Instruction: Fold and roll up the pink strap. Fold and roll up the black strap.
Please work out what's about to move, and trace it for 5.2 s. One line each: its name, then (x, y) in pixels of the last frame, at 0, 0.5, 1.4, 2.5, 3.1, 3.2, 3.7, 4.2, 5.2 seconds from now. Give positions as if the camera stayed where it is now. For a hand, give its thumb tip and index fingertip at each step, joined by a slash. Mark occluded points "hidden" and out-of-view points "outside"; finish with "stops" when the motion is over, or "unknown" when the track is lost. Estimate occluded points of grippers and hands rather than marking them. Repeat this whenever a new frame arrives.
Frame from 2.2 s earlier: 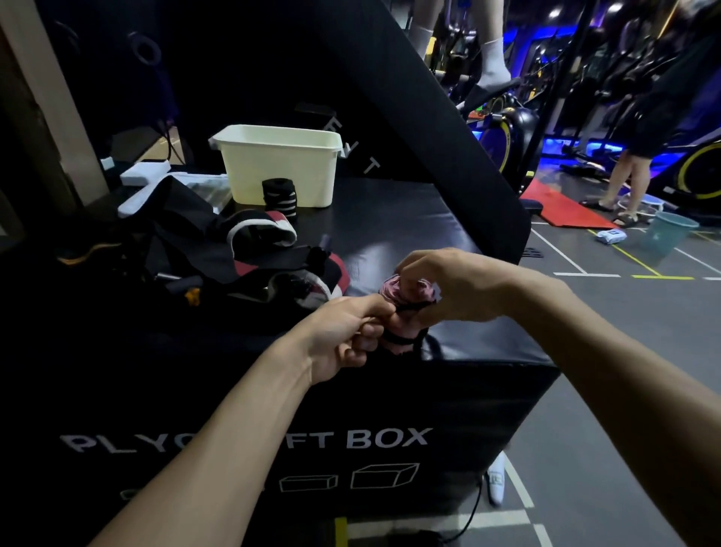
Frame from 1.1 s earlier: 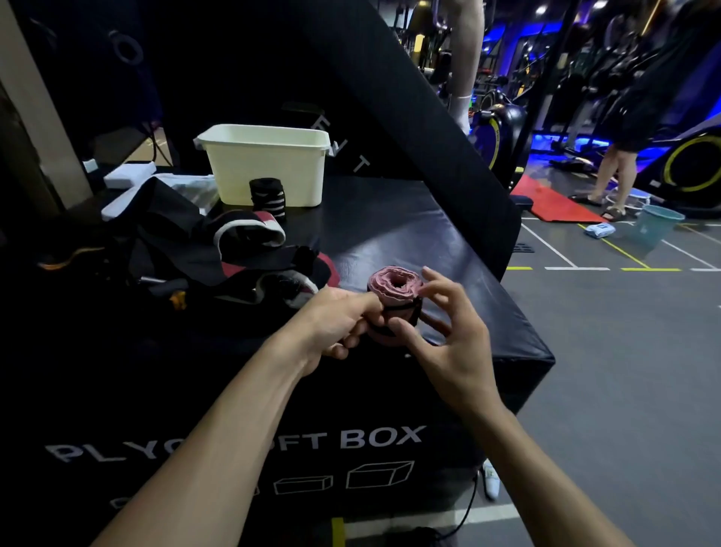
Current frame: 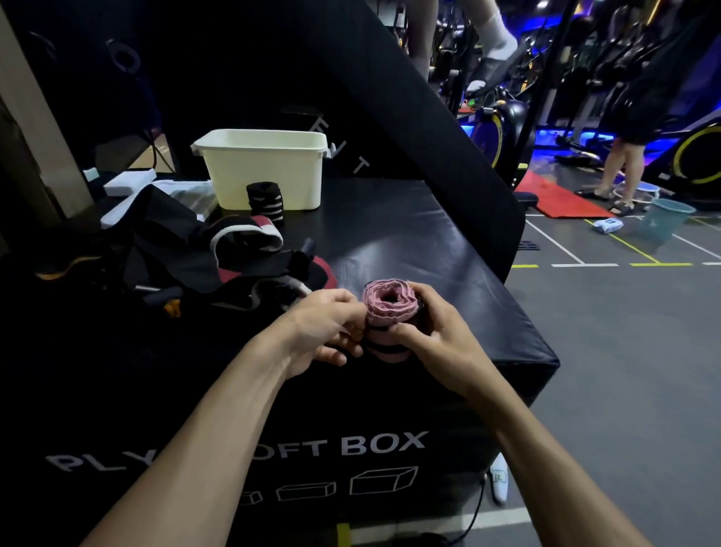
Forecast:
pink strap with black bands: (390, 318) (400, 325) (382, 313) (364, 314) (381, 315) (378, 313) (348, 205) (289, 200) (292, 202)
black wrist strap: (254, 263) (254, 263) (254, 263) (254, 263) (254, 263) (254, 263) (266, 266) (246, 257) (338, 219)
left hand: (366, 320)/(366, 316) (369, 316)/(365, 315) (362, 303)/(351, 297) (356, 293)/(353, 288) (368, 301)/(373, 284) (363, 302)/(372, 290) (255, 270)/(253, 257) (212, 255)/(214, 240) (207, 268)/(215, 245)
right hand: (390, 330)/(389, 289) (392, 350)/(399, 297) (359, 343)/(405, 261) (344, 342)/(381, 267) (355, 338)/(384, 270) (360, 327)/(386, 275) (348, 210)/(369, 180) (281, 208)/(302, 186) (435, 175)/(408, 159)

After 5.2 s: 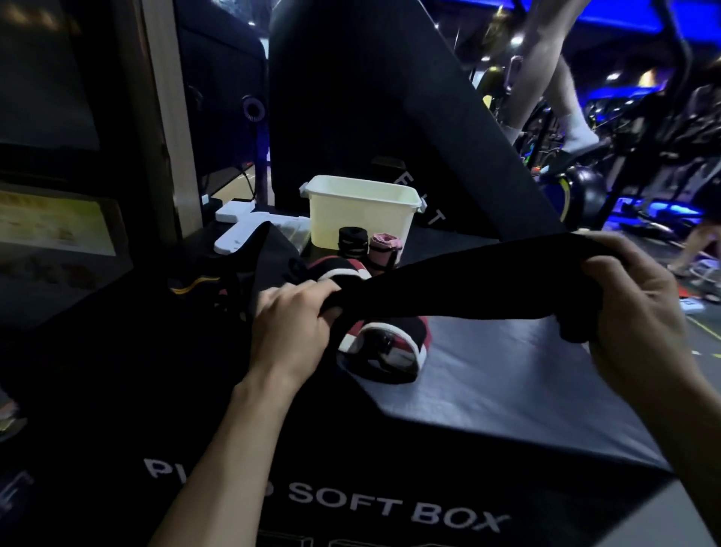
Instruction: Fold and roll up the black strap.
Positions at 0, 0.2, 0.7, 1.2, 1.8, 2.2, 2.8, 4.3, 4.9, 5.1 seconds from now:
black wrist strap: (462, 284) (485, 303) (449, 370) (447, 353) (489, 342) (467, 332) (491, 284) (499, 342) (476, 289) (476, 289)
black wrist strap: (270, 259) (270, 259) (270, 259) (270, 259) (270, 259) (270, 259) (270, 259) (270, 259) (274, 283) (274, 285)
left hand: (330, 310)/(341, 290) (336, 304)/(341, 294) (403, 270)/(401, 272) (372, 263)/(369, 245) (411, 283)/(450, 274) (425, 267)/(430, 242) (507, 343)/(508, 315) (478, 376)/(510, 359) (271, 319)/(270, 300) (265, 319)/(267, 308)
right hand: (585, 265)/(566, 249) (617, 293)/(601, 283) (528, 378)/(516, 364) (513, 381)/(510, 371) (547, 308)/(551, 328) (464, 301)/(462, 307) (521, 224)/(511, 205) (495, 321)/(476, 316) (315, 309)/(295, 292) (303, 325)/(285, 310)

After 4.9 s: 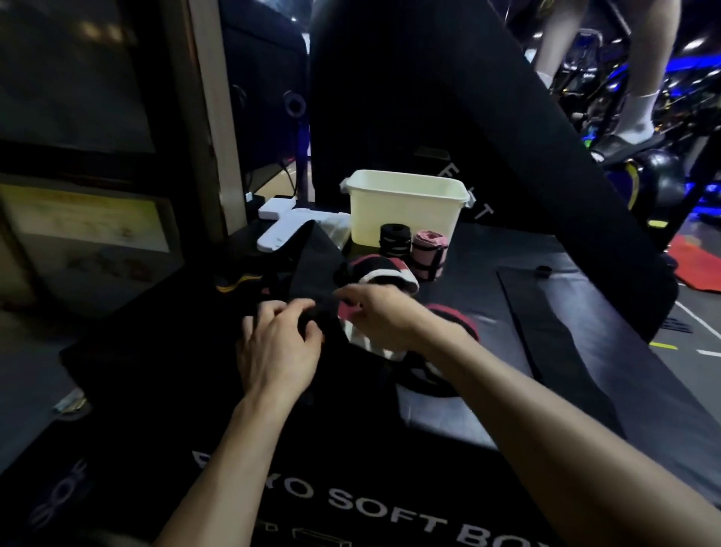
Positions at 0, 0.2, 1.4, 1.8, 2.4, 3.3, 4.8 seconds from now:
black wrist strap: (314, 284) (314, 285) (399, 322) (430, 359) (450, 333) (611, 357) (552, 350)
left hand: (312, 323)/(311, 302) (305, 322)/(307, 310) (372, 340)/(421, 296) (399, 366)/(442, 379) (389, 301)/(381, 289) (620, 373)/(614, 371) (555, 336)/(557, 332)
right hand: (356, 313)/(335, 294) (343, 329)/(325, 312) (388, 260)/(382, 293) (395, 329)/(391, 351) (469, 341)/(434, 307) (593, 288)/(593, 288) (534, 276)/(536, 283)

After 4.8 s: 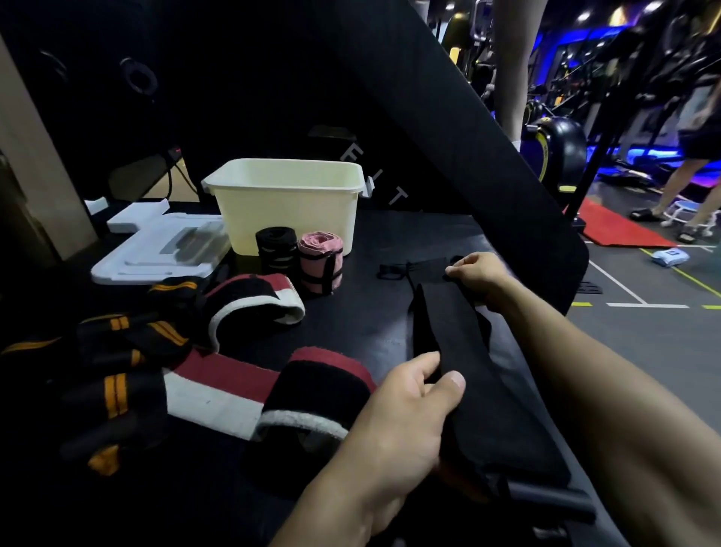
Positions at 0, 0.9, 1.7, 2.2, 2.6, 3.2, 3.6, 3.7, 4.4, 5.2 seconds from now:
black wrist strap: (467, 367) (450, 344) (484, 386) (494, 410) (502, 426) (498, 449) (494, 441) (494, 440) (505, 453) (495, 405)
left hand: (457, 376)/(463, 362) (463, 397)/(438, 345) (462, 420)/(457, 380) (440, 446)/(457, 450) outside outside/(514, 537) outside/(496, 502) outside/(506, 519) outside (498, 442)/(500, 403)
right hand: (446, 272)/(451, 279) (514, 430)/(495, 412) (564, 533)/(574, 525) (603, 448)/(627, 450) (577, 475)/(597, 485) outside/(556, 521) outside/(547, 523) outside/(558, 522) outside outside

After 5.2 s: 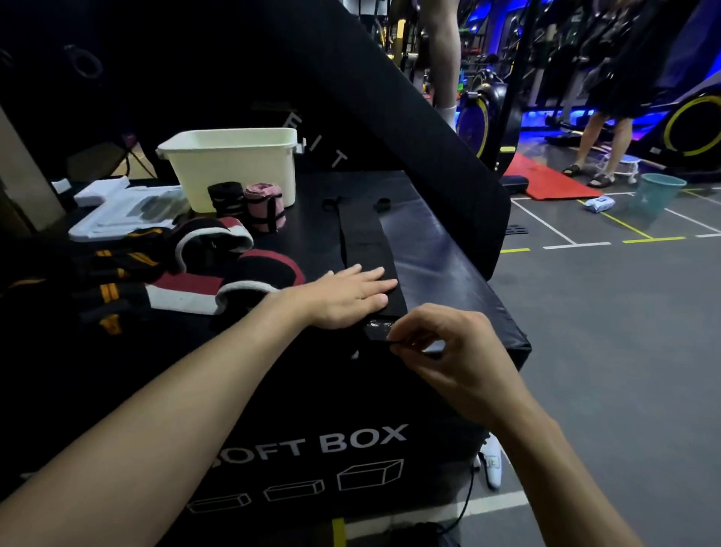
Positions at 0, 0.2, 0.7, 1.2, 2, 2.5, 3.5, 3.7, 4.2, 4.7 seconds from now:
black wrist strap: (370, 259) (371, 260) (373, 272) (374, 276) (368, 261) (366, 269) (358, 269) (360, 270) (366, 276) (368, 275)
left hand: (384, 294)/(393, 278) (399, 290)/(395, 264) (398, 268)/(382, 246) (399, 257)/(391, 237) (354, 342)/(363, 327) (363, 352)/(363, 342) (373, 355)/(375, 348) (377, 369)/(379, 361) (377, 382)/(380, 370) (377, 365)/(377, 362)
right hand: (396, 347)/(393, 339) (396, 355)/(391, 345) (397, 356)/(389, 352) (399, 361)/(388, 357) (376, 341)/(372, 333) (391, 353)/(390, 347) (393, 360)/(392, 357) (389, 370)/(395, 369) (384, 374)/(398, 388) (388, 372)/(394, 379)

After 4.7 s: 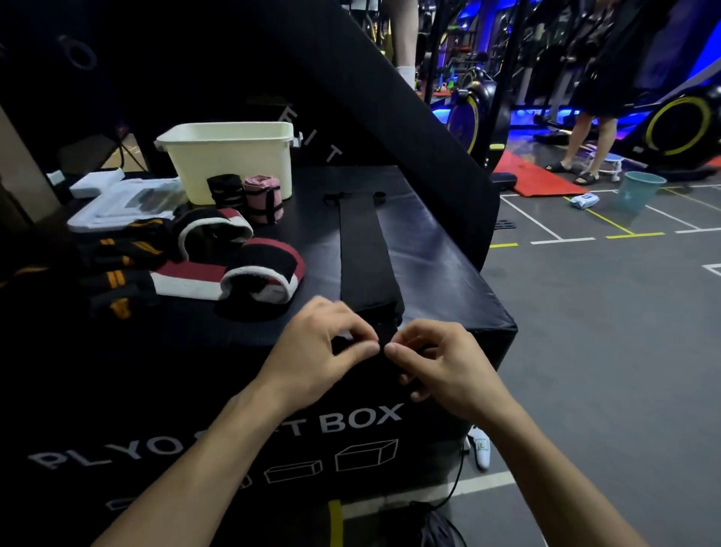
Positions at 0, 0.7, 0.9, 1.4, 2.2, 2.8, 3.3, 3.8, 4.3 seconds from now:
left hand: (376, 342)/(376, 340) (386, 295)/(340, 267) (371, 278)/(345, 275) (375, 281)/(342, 278) (361, 286)/(362, 280) (372, 326)/(370, 324) (372, 322)/(369, 326) (377, 323)/(373, 319) (375, 323)/(365, 323)
right hand: (386, 349)/(392, 355) (388, 343)/(394, 350) (387, 342)/(393, 349) (389, 336)/(395, 344) (378, 316)/(382, 316) (380, 327)/(382, 326) (381, 325)/(388, 330) (369, 318)/(394, 331) (377, 325)/(382, 325)

